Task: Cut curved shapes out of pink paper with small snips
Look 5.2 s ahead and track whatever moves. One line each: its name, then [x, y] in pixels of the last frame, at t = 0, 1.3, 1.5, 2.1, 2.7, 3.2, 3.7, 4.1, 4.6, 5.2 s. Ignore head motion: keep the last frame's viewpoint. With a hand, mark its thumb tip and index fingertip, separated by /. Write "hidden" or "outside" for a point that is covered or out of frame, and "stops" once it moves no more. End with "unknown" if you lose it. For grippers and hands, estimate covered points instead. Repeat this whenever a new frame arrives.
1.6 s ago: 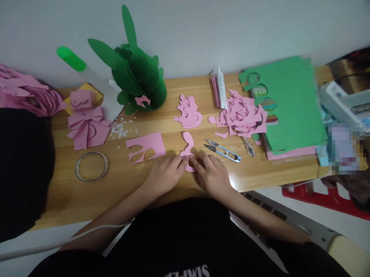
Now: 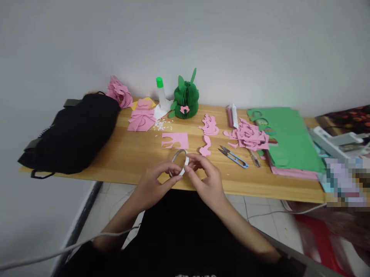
thin tape roll: [179, 164] [176, 181] [168, 173] [144, 146] stops
blue-handled snips: [234, 157] [234, 157] [234, 157] [231, 159] [211, 151] [225, 148] [234, 168] [229, 173] [223, 178] [223, 182]
pink paper sheet with cut-out gaps: [176, 140] [176, 140] [176, 140] [178, 139] [185, 143] [193, 147] [195, 150] [198, 150] [198, 151] [196, 155]
left hand: [179, 176]/[180, 175] [181, 186]/[183, 175] [173, 177]/[174, 169] [166, 146]/[171, 144] [170, 144]/[176, 139] [161, 145]/[166, 140] [199, 155]/[193, 159] [200, 152]/[197, 157] [201, 155]/[195, 160] [197, 156]/[189, 169]
right hand: [186, 167]/[184, 157] [196, 172]/[193, 176] [199, 166]/[196, 170] [237, 166]/[232, 157] [209, 141]/[203, 159] [207, 152]/[208, 152] [239, 159]/[217, 170] [234, 162]/[216, 179] [225, 166]/[214, 187] [221, 172]/[217, 194]

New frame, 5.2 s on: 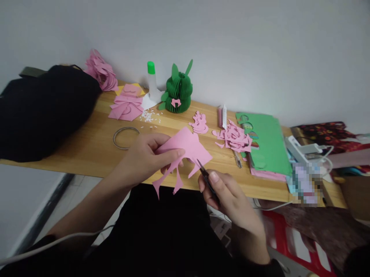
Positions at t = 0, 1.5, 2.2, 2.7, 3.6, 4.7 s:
blue-handled snips: [208, 182] [227, 166] [215, 164] stops
pink paper sheet with cut-out gaps: [183, 152] [181, 140] [198, 146] [201, 148] [200, 152] [203, 151]
left hand: [184, 153]/[174, 166] [185, 144]/[180, 135] [197, 156]/[195, 151] [195, 143]/[190, 150] [197, 147]/[192, 155] [200, 148]/[197, 157]
right hand: [207, 171]/[200, 193] [231, 154]/[210, 174] [215, 148]/[196, 169] [214, 151]/[196, 174] [214, 151]/[200, 176] [217, 156]/[202, 180]

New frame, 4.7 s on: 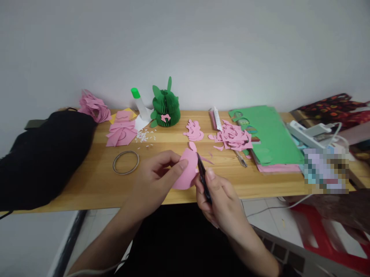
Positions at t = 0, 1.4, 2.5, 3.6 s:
blue-handled snips: [203, 178] [205, 176] [202, 153] [203, 151]
pink paper sheet with cut-out gaps: [186, 169] [174, 173] [178, 155] [177, 149]
left hand: [189, 163]/[188, 172] [185, 155]/[184, 163] [187, 138]/[186, 144] [186, 139]/[182, 137]
right hand: [207, 168]/[200, 194] [207, 168]/[205, 196] [203, 144]/[201, 167] [204, 142]/[202, 167]

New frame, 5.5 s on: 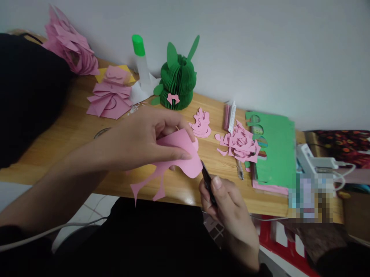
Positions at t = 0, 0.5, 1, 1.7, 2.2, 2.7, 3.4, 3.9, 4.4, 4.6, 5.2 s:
blue-handled snips: [208, 183] [206, 185] [205, 186] [206, 187] [207, 187] [207, 189] [231, 156] [221, 162] [207, 180] [205, 181] [209, 174]
pink paper sheet with cut-out gaps: hidden [174, 158] [174, 158] [175, 160] hidden hidden [195, 137] [183, 119] [183, 123] [184, 123] [188, 130]
right hand: [212, 177]/[206, 204] [208, 178]/[203, 206] [207, 178]/[205, 206] [209, 179]/[206, 206] [209, 180]/[206, 208] [210, 182]/[208, 208] [209, 152]/[204, 158] [216, 163]/[196, 165] [217, 171]/[192, 193] [215, 170]/[193, 192] [219, 162]/[196, 186]

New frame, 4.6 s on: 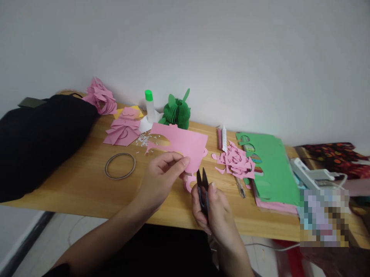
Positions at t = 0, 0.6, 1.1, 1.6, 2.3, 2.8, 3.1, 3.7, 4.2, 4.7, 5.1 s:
blue-handled snips: [203, 192] [205, 184] [206, 184] [206, 183] [206, 186] [207, 185] [207, 185] [206, 186] [207, 185] [206, 186] [207, 190]
pink paper sheet with cut-out gaps: [183, 145] [186, 149] [186, 150] [184, 150] [193, 148] [195, 148] [200, 147] [205, 150] [205, 150] [210, 153] [214, 156]
left hand: [190, 160]/[189, 170] [195, 167]/[194, 177] [198, 168]/[194, 178] [194, 167]/[195, 178] [193, 167]/[195, 177] [196, 170]/[197, 178] [193, 166]/[195, 170] [198, 171]/[198, 174] [200, 172]/[198, 181] [196, 168]/[196, 174] [194, 168]/[196, 173]
right hand: [209, 179]/[194, 204] [211, 172]/[196, 197] [211, 174]/[196, 198] [212, 173]/[196, 195] [211, 177]/[198, 202] [213, 177]/[199, 202] unknown

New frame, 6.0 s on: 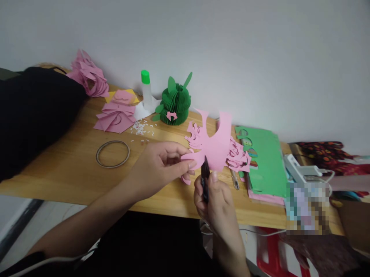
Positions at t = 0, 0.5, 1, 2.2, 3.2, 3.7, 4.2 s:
blue-handled snips: [205, 178] [206, 179] [206, 182] [205, 187] [201, 184] [174, 148] [211, 158]
pink paper sheet with cut-out gaps: [214, 147] [217, 149] [225, 155] [222, 171] [211, 165] [171, 154] [171, 154]
small pink paper oval: hidden hidden hidden hidden [188, 169] [161, 142] [171, 155]
left hand: [195, 164]/[198, 167] [195, 160]/[196, 165] [193, 164]/[194, 166] [192, 164]/[197, 164] [188, 169]/[191, 167] [164, 143]/[163, 142] [172, 154]/[169, 154]
right hand: [211, 168]/[198, 194] [211, 170]/[199, 197] [210, 172]/[200, 199] [207, 178]/[202, 207] [201, 175]/[199, 203] [174, 139]/[176, 164] [202, 155]/[201, 164]

